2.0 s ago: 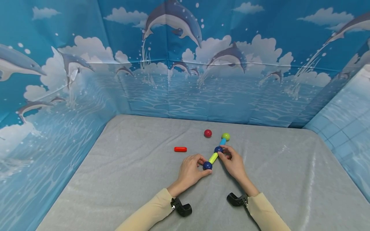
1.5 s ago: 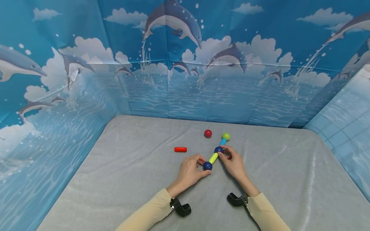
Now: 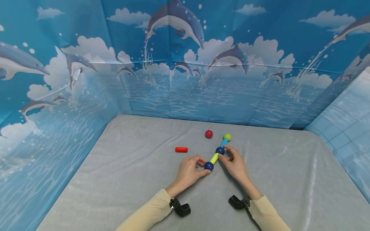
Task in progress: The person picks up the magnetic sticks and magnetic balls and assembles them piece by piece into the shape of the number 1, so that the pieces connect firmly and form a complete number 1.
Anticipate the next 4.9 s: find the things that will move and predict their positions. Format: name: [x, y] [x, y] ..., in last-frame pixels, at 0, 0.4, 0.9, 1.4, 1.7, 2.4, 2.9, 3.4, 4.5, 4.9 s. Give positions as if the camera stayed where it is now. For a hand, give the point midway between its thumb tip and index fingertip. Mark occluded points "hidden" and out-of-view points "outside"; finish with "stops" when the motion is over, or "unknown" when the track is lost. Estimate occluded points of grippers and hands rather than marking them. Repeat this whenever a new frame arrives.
red magnetic stick: [182, 150] [182, 150] [182, 150] [183, 150] [182, 150] [183, 154] [190, 161] [195, 166] [199, 169] [200, 169]
left hand: [214, 167] [214, 166] [207, 162] [191, 148] [188, 149] [190, 154] [196, 162] [201, 167] [205, 169] [206, 170]
right hand: [227, 151] [223, 156] [216, 162] stops

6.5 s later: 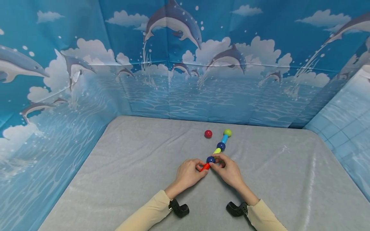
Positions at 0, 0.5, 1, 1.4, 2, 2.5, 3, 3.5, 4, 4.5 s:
red magnetic ball: [208, 134] [208, 134] [208, 134] [208, 134] [208, 134] [209, 135] [204, 138] [197, 144] [193, 154] [193, 163]
left hand: [212, 168] [212, 167] [208, 147] [210, 135] [216, 131] [217, 133] [212, 137] [205, 143] [200, 153] [200, 163]

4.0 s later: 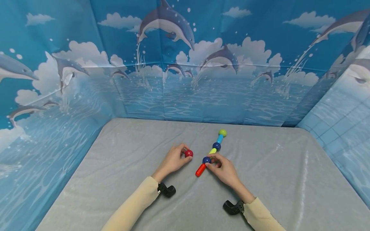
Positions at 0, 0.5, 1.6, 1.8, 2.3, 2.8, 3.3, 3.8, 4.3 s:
red magnetic ball: [189, 154] [189, 163] [191, 174] [191, 175] [192, 176] stops
left hand: [196, 154] [196, 163] [198, 174] [198, 175] [199, 176] [199, 177] stops

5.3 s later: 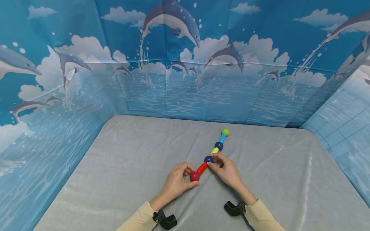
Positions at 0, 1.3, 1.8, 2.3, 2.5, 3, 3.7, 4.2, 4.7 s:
blue and green magnetic ball-and-stick chain: [219, 146] [214, 146] [211, 148] [209, 148] [208, 149] [206, 148] [203, 147] [202, 148] hidden
red magnetic stick: [202, 169] [202, 172] [201, 174] [200, 176] [199, 176] [199, 176] [197, 175] [196, 177] hidden
red magnetic ball: [194, 177] [197, 182] [197, 185] [196, 188] [195, 189] [196, 188] [193, 188] [193, 190] hidden
left hand: [202, 177] [205, 184] [205, 187] [204, 190] [204, 191] [205, 191] [202, 189] [202, 192] unknown
right hand: [214, 160] [212, 161] [210, 163] [209, 165] [208, 166] [207, 165] [204, 164] [203, 166] unknown

